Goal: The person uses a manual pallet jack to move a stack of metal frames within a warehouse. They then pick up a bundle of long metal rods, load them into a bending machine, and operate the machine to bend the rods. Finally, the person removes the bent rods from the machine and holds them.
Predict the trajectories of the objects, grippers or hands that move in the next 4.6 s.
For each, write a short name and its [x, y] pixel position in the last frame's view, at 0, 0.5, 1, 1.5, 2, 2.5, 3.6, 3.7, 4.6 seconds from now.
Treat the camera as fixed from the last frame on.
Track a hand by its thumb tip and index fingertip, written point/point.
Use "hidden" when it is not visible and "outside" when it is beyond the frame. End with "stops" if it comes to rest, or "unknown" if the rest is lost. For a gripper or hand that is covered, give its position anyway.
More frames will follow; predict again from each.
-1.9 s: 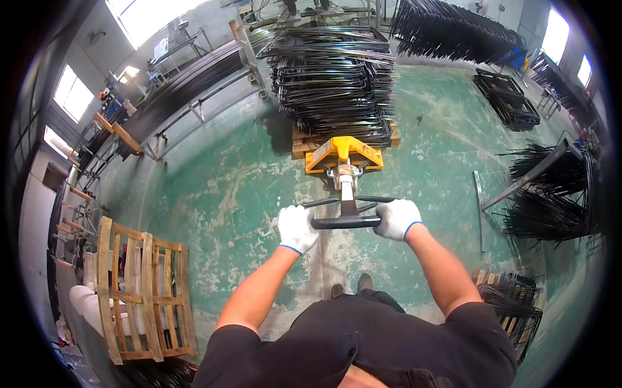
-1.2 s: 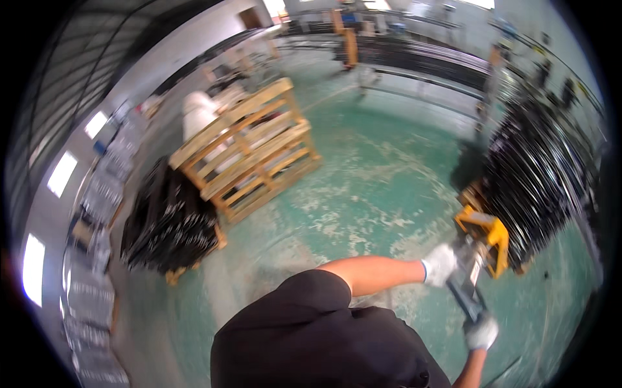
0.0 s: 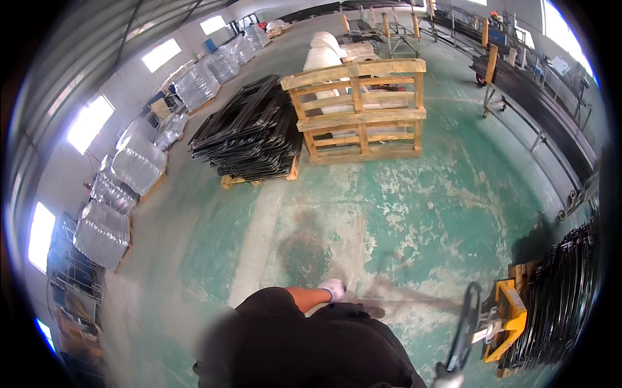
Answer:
yellow manual pallet jack: [505, 320] [505, 321] [506, 320] [504, 326] [503, 317] [500, 317] [516, 298] [515, 299] [510, 303]
left hand: [340, 294]/[342, 294] [368, 297]/[367, 293] [359, 299]/[361, 298] [364, 303]/[368, 302] [365, 297]/[368, 297] [358, 294]/[358, 294] [352, 257]/[355, 259] [353, 259]/[355, 261] [362, 261]/[364, 261]
right hand: [449, 367]/[457, 364] [441, 364]/[449, 363] [418, 359]/[425, 359] [399, 358]/[407, 358] [385, 354]/[393, 353] [387, 350]/[392, 356] [425, 338]/[428, 344] [416, 334]/[419, 341] [360, 316]/[366, 322]

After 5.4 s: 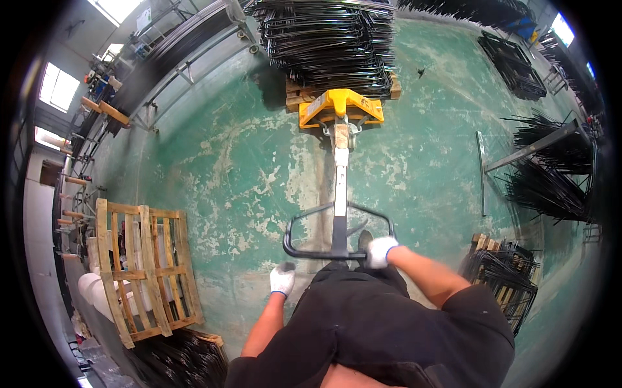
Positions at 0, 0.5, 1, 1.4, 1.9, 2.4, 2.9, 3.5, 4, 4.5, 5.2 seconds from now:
yellow manual pallet jack: [340, 108] [339, 101] [338, 99] [340, 108] [338, 124] [330, 136] [329, 169] [319, 217] [312, 260] [324, 308] [319, 363]
stack of bent black metal frames: [328, 45] [328, 45] [328, 45] [323, 41] [322, 57] [306, 78] [307, 130] [281, 228] [270, 313] outside outside
wooden pallet: [341, 92] [341, 92] [341, 92] [341, 90] [341, 103] [334, 113] [335, 141] [326, 188] [317, 234] [332, 286] [324, 348]
left hand: [291, 271]/[291, 266] [302, 274]/[302, 273] [291, 269]/[291, 267] [303, 235]/[306, 231] [301, 220]/[300, 221] [288, 229]/[286, 228] [287, 258]/[285, 257] [293, 304]/[292, 303] [294, 333]/[293, 332] [307, 365]/[306, 363] outside
right hand: [369, 264]/[375, 258] [366, 271]/[370, 263] [367, 233]/[375, 226] [355, 248]/[362, 245] [351, 240]/[354, 235] [334, 253]/[339, 248] [333, 279]/[337, 272] [336, 319]/[342, 312] [337, 345]/[341, 339] [349, 369]/[352, 364] outside

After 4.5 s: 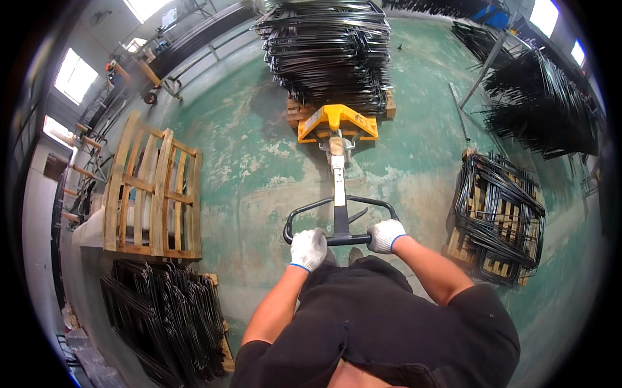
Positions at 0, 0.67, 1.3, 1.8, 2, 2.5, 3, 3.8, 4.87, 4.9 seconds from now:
yellow manual pallet jack: [336, 123] [338, 155] [347, 196] [351, 232] [351, 243] [355, 263] [353, 264] [341, 265] [353, 271] [353, 271]
stack of bent black metal frames: [328, 54] [328, 95] [353, 160] [351, 186] [348, 191] [354, 201] [353, 185] [338, 175] [350, 178] [350, 179]
wooden pallet: [340, 109] [341, 157] [364, 220] [361, 264] [357, 271] [361, 285] [362, 278] [349, 259] [358, 270] [359, 270]
left hand: [322, 236]/[321, 236] [332, 303]/[329, 300] [343, 359]/[341, 358] [338, 381]/[335, 381] [321, 379]/[319, 380] [311, 386]/[309, 386] [266, 364]/[267, 363] [273, 338]/[273, 339] [293, 344]/[292, 344] [292, 344]/[291, 344]
right hand: [374, 241]/[376, 239] [382, 301]/[385, 297] [395, 352]/[396, 346] [399, 374]/[406, 367] [397, 378]/[405, 373] [399, 386]/[405, 381] [379, 386]/[389, 380] [376, 345]/[367, 334] [392, 352]/[389, 342] [392, 353]/[388, 343]

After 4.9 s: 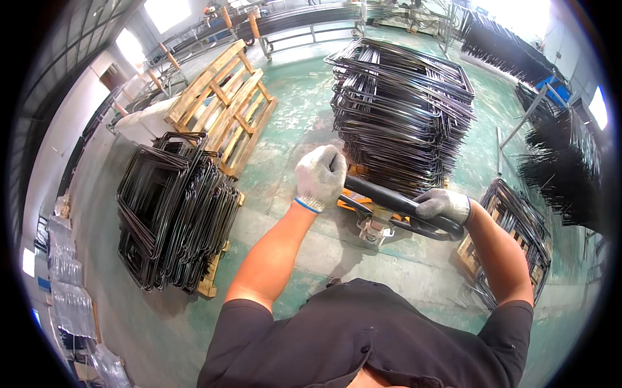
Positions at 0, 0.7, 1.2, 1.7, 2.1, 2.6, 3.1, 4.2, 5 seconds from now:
left hand: [338, 156]/[337, 158] [337, 156]/[335, 161] [341, 170]/[338, 167] [309, 217]/[313, 222] [283, 183]/[286, 185] [257, 129]/[261, 130] [271, 92]/[274, 92] [307, 43]/[311, 42] [324, 21]/[330, 21]
right hand: [416, 212]/[410, 219] [414, 212]/[408, 213] [435, 226]/[428, 213] [464, 258]/[469, 263] [358, 256]/[363, 260] [264, 137]/[267, 140] [272, 100]/[277, 105] [317, 46]/[319, 50] [329, 22]/[329, 24]

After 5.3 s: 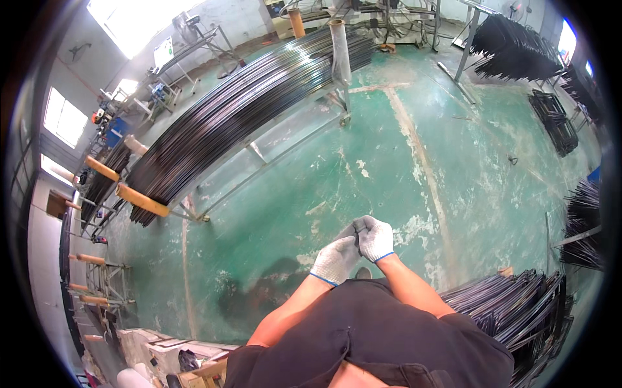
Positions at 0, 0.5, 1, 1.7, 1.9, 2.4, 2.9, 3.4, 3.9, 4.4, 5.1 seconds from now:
white and grey work glove with blue cuff: hidden [409, 130] [345, 70] [296, 46] [277, 50] [270, 50] stops
left hand: [350, 235]/[363, 226] [319, 145]/[328, 145] [318, 106]/[321, 106] [283, 78]/[283, 76] [271, 69]/[271, 68] [285, 73]/[290, 75] [286, 75]/[289, 78] [286, 72]/[290, 74] [287, 72]/[291, 73] [284, 71]/[287, 71] [283, 65]/[287, 67]
right hand: [356, 219]/[357, 224] [426, 142]/[426, 148] [348, 90]/[349, 95] [310, 57]/[311, 61] [316, 45]/[320, 47] [293, 60]/[292, 62] [291, 58]/[291, 59] [286, 52]/[286, 55] [288, 55]/[288, 58] [279, 50]/[280, 54] [294, 47]/[290, 50]

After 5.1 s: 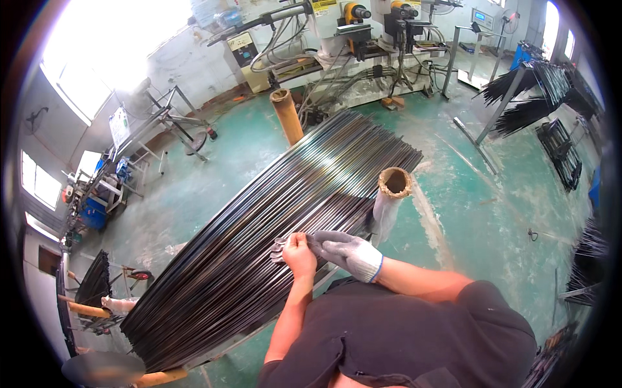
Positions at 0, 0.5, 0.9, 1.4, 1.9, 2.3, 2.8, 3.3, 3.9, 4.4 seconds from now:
left hand: [300, 233]/[307, 239] [300, 236]/[303, 241] [303, 232]/[306, 234] [308, 235]/[312, 239] [312, 220]/[315, 222] [321, 219]/[322, 226] [322, 214]/[324, 217] [330, 223]/[334, 227] [330, 232]/[331, 234] [330, 229]/[330, 235]
right hand: [328, 244]/[318, 237] [310, 236]/[301, 233] [306, 238]/[300, 233] [311, 233]/[306, 231] [321, 223]/[316, 219] [334, 226]/[327, 221] [323, 229]/[320, 215] [347, 223]/[340, 225] [341, 252]/[334, 244] [351, 239]/[336, 243]

